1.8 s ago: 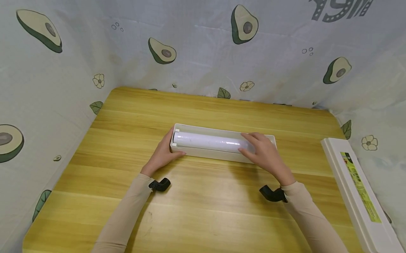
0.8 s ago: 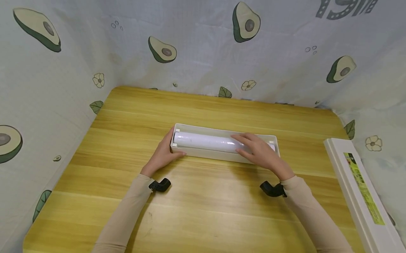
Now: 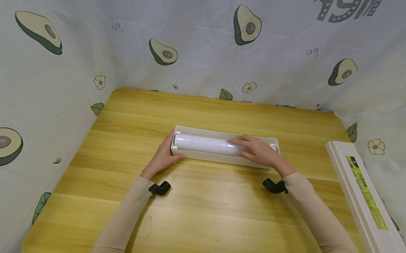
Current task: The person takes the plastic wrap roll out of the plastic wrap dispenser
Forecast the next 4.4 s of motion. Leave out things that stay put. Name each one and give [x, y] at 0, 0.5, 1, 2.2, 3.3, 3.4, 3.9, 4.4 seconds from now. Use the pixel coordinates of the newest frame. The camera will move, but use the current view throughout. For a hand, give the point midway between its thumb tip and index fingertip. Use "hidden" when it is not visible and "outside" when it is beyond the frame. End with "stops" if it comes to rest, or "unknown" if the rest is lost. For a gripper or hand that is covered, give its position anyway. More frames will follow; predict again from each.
white plastic wrap roll: [225, 146] [225, 146] [225, 146] [234, 137] [258, 135] [260, 135] [268, 136] [274, 137]
right hand: [240, 148] [241, 149] [242, 150] [253, 143] [277, 142] [279, 142] [286, 143] [292, 144]

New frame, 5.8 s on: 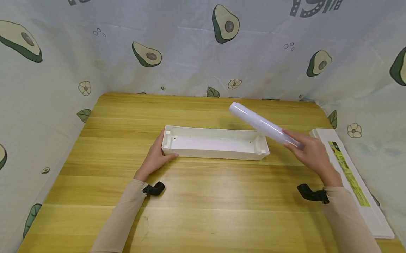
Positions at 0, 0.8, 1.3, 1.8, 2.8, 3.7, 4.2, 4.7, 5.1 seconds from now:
white plastic wrap roll: [275, 132] [284, 132] [288, 137] [293, 140] [304, 150] [313, 156] [314, 159] stops
right hand: [293, 137] [302, 139] [306, 142] [310, 147] [321, 156] [330, 164] stops

